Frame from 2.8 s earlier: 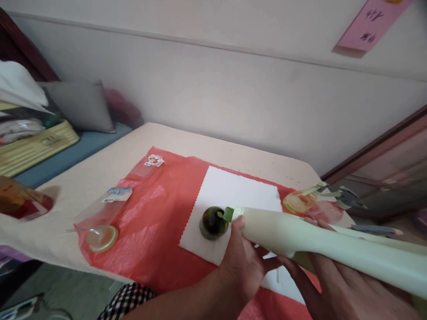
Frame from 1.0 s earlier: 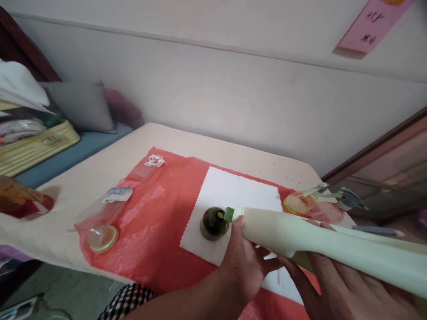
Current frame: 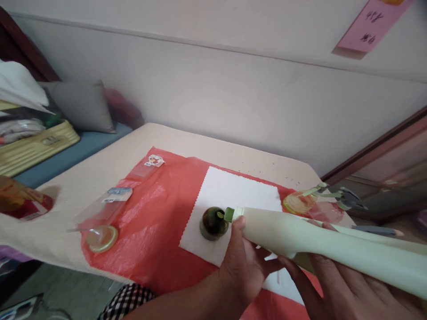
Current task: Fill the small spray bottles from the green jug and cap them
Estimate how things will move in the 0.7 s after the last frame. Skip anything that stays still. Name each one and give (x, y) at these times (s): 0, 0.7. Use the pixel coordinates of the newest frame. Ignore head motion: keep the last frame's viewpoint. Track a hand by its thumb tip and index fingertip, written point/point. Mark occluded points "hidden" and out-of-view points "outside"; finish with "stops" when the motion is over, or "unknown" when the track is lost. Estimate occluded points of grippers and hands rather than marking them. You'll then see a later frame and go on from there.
right hand: (297, 261)/(290, 231) (294, 257)/(299, 230)

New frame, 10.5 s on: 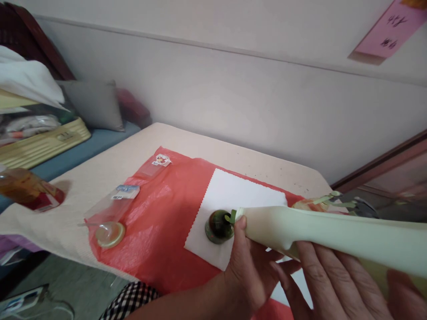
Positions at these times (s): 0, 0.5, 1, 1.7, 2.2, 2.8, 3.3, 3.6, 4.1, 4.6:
pale green detergent jug: (334, 242) (338, 247) (232, 184) (242, 186) (258, 197) (259, 189) stops
black pump cap with tube: hidden (300, 255) (300, 255) (300, 255) (300, 255) (300, 255) (294, 239) (313, 225) (257, 217) (229, 209)
left hand: (244, 214)/(279, 218) (250, 206)/(274, 208) (227, 178)/(215, 173) (236, 187)/(222, 166) (248, 196)/(241, 177) (249, 198)/(240, 184) (252, 202)/(245, 190) (225, 177)/(223, 178) (217, 171)/(219, 177) (227, 189)/(223, 184)

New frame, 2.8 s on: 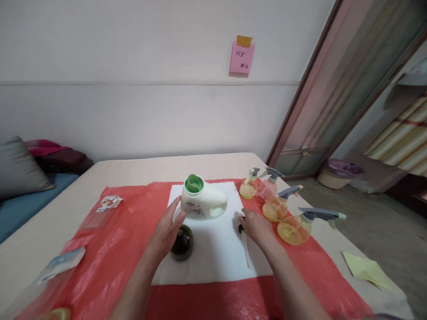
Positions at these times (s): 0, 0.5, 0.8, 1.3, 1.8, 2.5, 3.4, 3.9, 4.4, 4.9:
pale green detergent jug: (203, 200) (203, 200) (203, 200) (203, 200) (203, 200) (200, 194) (222, 187) stops
dark green round bottle: (182, 243) (182, 243) (182, 243) (182, 243) (182, 243) (182, 243) (181, 241) (183, 241) (191, 241) (196, 243)
black pump cap with tube: (241, 227) (239, 221) (232, 207) (192, 222) (181, 224) (178, 222) (176, 222) (177, 222) (178, 221) (192, 225)
left hand: (184, 209)/(182, 197) (188, 210)/(188, 200) (156, 201)/(163, 199) (143, 201)/(156, 202) (162, 211)/(165, 205) (180, 234)/(167, 209) (178, 253)/(180, 223) (182, 252)/(179, 224) (190, 250)/(187, 222) (202, 254)/(194, 227)
right hand: (237, 216)/(237, 210) (235, 222)/(240, 219) (230, 204)/(230, 206) (189, 227)/(192, 218) (189, 238)/(193, 223) (216, 205)/(219, 190) (226, 196)/(227, 195) (234, 206)/(237, 199) (220, 225)/(220, 202) (205, 258)/(195, 227)

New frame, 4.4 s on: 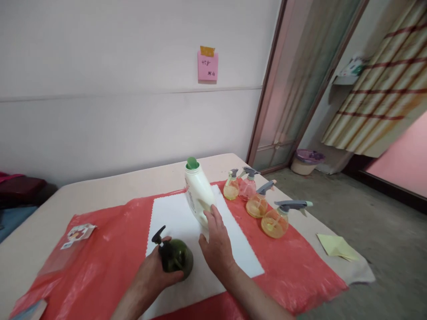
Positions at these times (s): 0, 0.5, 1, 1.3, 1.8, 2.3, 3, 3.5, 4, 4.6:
dark green round bottle: (178, 260) (184, 261) (206, 254) (232, 220) (234, 215) (236, 211) stops
black pump cap with tube: (161, 241) (177, 243) (201, 224) (237, 198) (239, 197) stops
white cloth with zigzag edges: (192, 238) (192, 238) (192, 238) (192, 238) (192, 238) (192, 238) (192, 238) (192, 238) (195, 244) (206, 241)
left hand: (176, 272)/(172, 239) (190, 273)/(181, 243) (188, 270)/(180, 239) (189, 267)/(183, 244) (188, 271)/(186, 248) (185, 283)/(188, 250) outside/(179, 264) (202, 312)/(199, 266) (152, 270)/(151, 260) (186, 272)/(194, 267)
right hand: (205, 236)/(203, 212) (194, 277)/(181, 244) (206, 265)/(202, 232) (228, 222)/(232, 205) unknown

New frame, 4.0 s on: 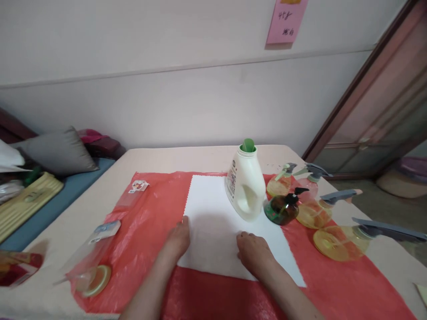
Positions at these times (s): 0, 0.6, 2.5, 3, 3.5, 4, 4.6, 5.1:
white cloth with zigzag edges: (229, 225) (241, 227) (231, 225) (225, 224) stops
left hand: (187, 231)/(186, 223) (216, 245)/(223, 244) (222, 206)/(220, 199) (190, 194)/(185, 188) (195, 215)/(194, 211) (219, 255)/(224, 253) (217, 236)/(213, 210) (213, 225)/(196, 199)

